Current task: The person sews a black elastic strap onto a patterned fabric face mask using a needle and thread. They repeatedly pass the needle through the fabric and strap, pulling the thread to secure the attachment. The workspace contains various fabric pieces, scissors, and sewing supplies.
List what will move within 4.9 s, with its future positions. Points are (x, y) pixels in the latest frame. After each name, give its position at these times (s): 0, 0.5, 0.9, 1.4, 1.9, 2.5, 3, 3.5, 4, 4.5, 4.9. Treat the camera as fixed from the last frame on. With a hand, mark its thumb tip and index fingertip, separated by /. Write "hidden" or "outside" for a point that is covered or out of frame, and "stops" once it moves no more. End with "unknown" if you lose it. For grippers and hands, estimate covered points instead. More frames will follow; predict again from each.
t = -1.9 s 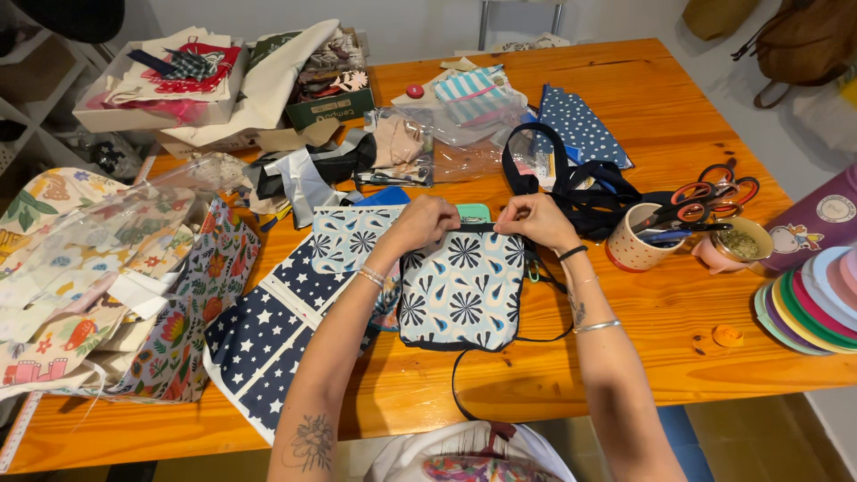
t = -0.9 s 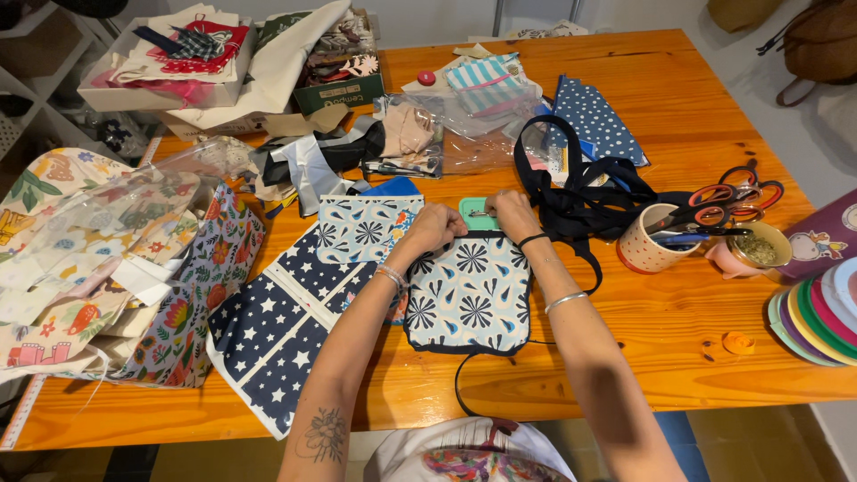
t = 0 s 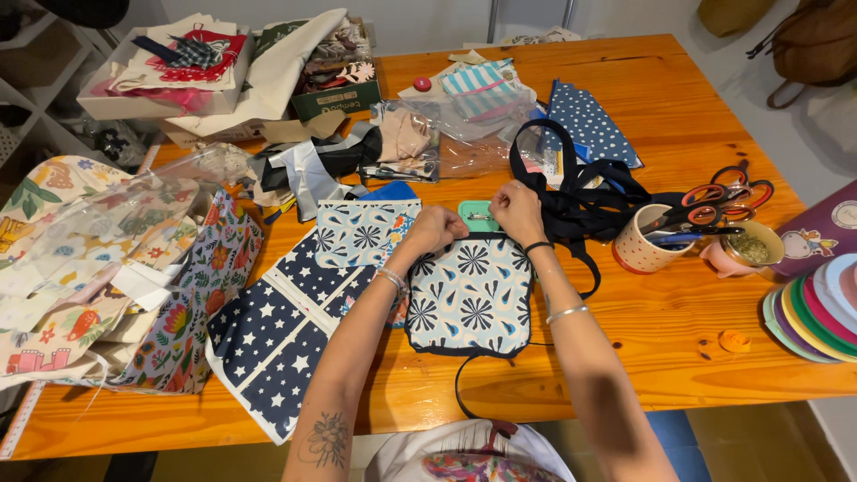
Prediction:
black strap: (482, 236) (480, 237) (484, 238) (485, 236) (487, 239) (487, 243) (490, 238) (497, 240) (497, 232) (504, 235) (504, 236)
left hand: (463, 233)/(468, 234) (472, 234)/(478, 234) (475, 237)/(477, 235) (476, 235)/(479, 234) (476, 239)/(479, 231) (473, 245)/(479, 237) (482, 248)/(482, 243) (485, 243)/(488, 245) (491, 231)/(496, 234) (503, 233)/(504, 241) (490, 234)/(486, 240)
right hand: (496, 202)/(498, 207) (487, 243)/(484, 243) (485, 246)/(482, 247) (483, 248)/(482, 256) (471, 258)/(470, 262) (471, 258)/(470, 262) (497, 239)/(496, 233) (509, 235)/(508, 232) (506, 232)/(503, 217) (512, 226)/(506, 221) (516, 225)/(509, 222)

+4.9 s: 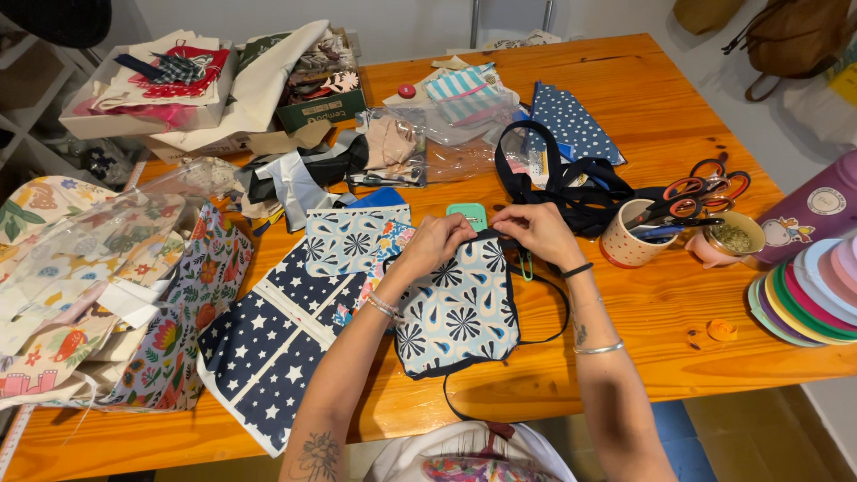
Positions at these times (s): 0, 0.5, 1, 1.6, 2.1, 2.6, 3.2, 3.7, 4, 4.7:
light blue patterned fabric piece with black trim: (455, 305) (444, 313) (446, 308) (450, 301) (459, 301) (457, 303) (457, 303) (455, 304) (454, 303) (451, 248)
black strap: (487, 234) (478, 244) (473, 236) (472, 227) (475, 229) (477, 228) (475, 228) (474, 232) (473, 232) (482, 206)
left hand: (473, 233)/(470, 239) (463, 241)/(460, 250) (459, 236)/(459, 239) (459, 227)/(460, 229) (471, 226)/(472, 228) (474, 225)/(476, 227) (468, 227)/(473, 227) (463, 226)/(472, 226) (468, 224)/(477, 225) (485, 183)/(472, 181)
right hand: (498, 223)/(491, 220) (464, 214)/(460, 208) (463, 215)/(467, 216) (472, 200)/(465, 181) (482, 226)/(481, 220) (480, 232)/(478, 232) (479, 239)/(478, 243) (471, 245)/(473, 246) (471, 241)/(477, 243) (498, 213)/(493, 209)

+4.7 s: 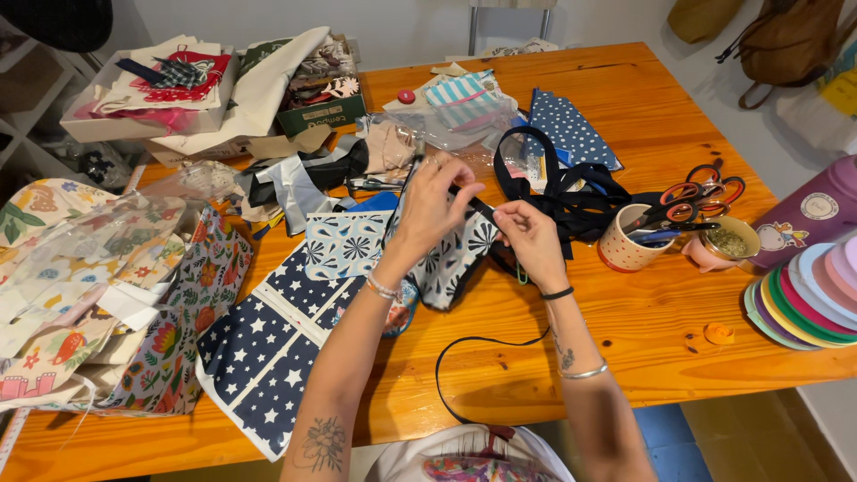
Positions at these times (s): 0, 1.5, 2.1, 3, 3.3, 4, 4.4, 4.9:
black strap: (481, 208) (517, 265) stops
left hand: (484, 185)/(471, 182) (506, 244)/(508, 241) stops
right hand: (496, 215)/(492, 210) (533, 240)/(530, 224) (531, 240)/(524, 237) (532, 242)/(529, 243) stops

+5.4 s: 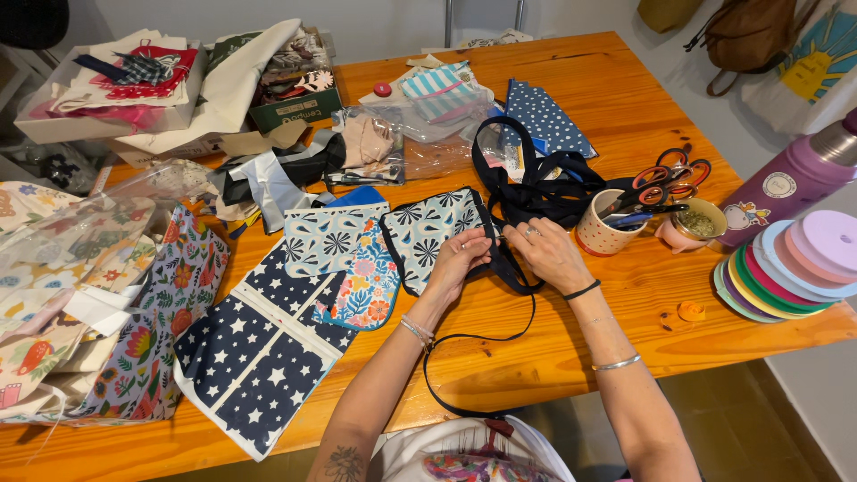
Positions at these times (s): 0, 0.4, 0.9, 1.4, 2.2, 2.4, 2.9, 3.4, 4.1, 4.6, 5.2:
light blue patterned fabric piece with black trim: (434, 237) (434, 236) (433, 236) (432, 236) (431, 236) (431, 236) (431, 236) (428, 230) (447, 243) (441, 263) (448, 253)
black strap: (499, 256) (499, 255) (499, 254) (499, 252) (498, 251) (498, 251) (498, 251) (498, 249) (481, 206) (482, 200) (487, 191)
left hand: (489, 243)/(488, 233) (490, 243)/(489, 233) (489, 242)/(487, 231) (487, 239)/(486, 228) (486, 236)/(485, 225) (486, 237)/(485, 227) (486, 236)/(484, 227) (486, 235)/(482, 222) (473, 205)/(465, 209) (471, 193)/(470, 201) (457, 191)/(458, 199)
right hand: (513, 236)/(514, 239) (511, 238)/(510, 237) (514, 239)/(511, 241) (514, 240)/(512, 242) (515, 242)/(512, 242) (515, 241)/(514, 242) (514, 242)/(507, 239) (520, 251)/(516, 235) (484, 216)/(481, 198) (502, 207)/(499, 213) (543, 211)/(556, 158)

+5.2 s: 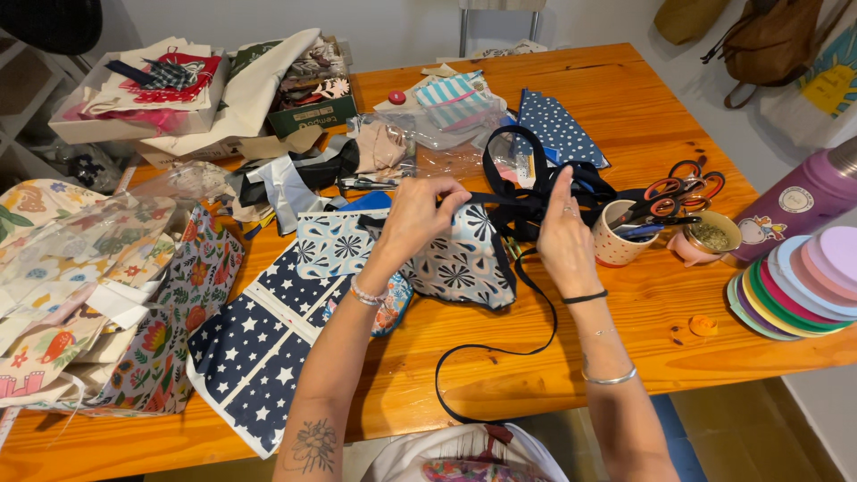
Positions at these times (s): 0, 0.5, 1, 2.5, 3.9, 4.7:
light blue patterned fabric piece with black trim: (458, 260) (452, 267) (466, 267) (454, 262) (455, 258) (456, 292)
black strap: (498, 199) (483, 213) (480, 214) (473, 216) (466, 223) (446, 228)
left hand: (468, 199)/(469, 206) (477, 207)/(478, 219) (468, 208)/(472, 222) (466, 206)/(467, 219) (457, 219)/(467, 215) (439, 225)/(441, 233)
right hand: (554, 221)/(568, 168) (492, 212)/(484, 207) (495, 214)/(493, 220) (484, 216)/(488, 225) (471, 221)/(483, 234) (453, 233)/(459, 235)

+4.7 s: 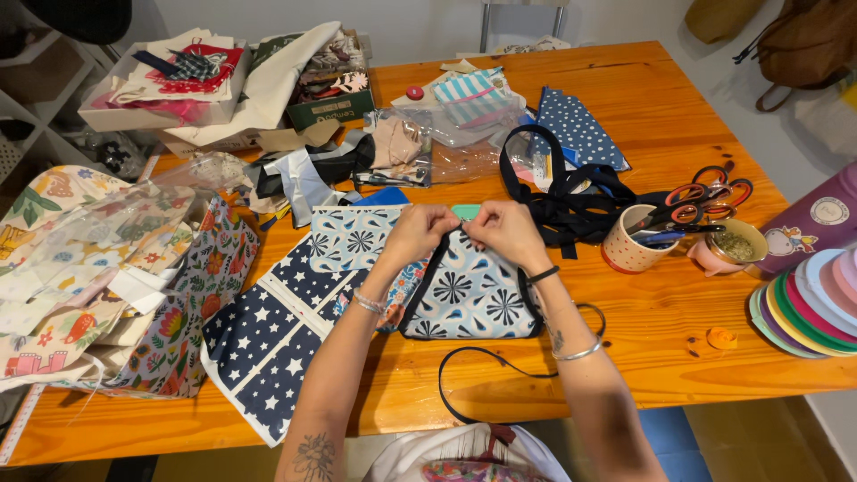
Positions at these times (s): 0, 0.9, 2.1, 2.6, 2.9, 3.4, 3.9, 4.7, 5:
light blue patterned fabric piece with black trim: (469, 291) (461, 302) (464, 298) (463, 290) (461, 284) (457, 274) (462, 270) stops
black strap: (461, 226) (460, 236) (477, 238) (473, 234) stops
left hand: (454, 223)/(456, 231) (441, 239)/(445, 244) (458, 240)/(464, 241) (452, 237)/(459, 232) (451, 238)/(462, 233) (451, 244)/(462, 233) (463, 242)/(466, 223) (460, 231)/(465, 214) (465, 236)/(465, 214)
right hand: (468, 231)/(474, 234) (478, 216)/(478, 220) (462, 248)/(463, 253) (461, 256)/(459, 258) (460, 258)/(455, 257) (464, 253)/(460, 256) (479, 226)/(476, 226) (489, 236)/(486, 238) (483, 238)/(483, 236)

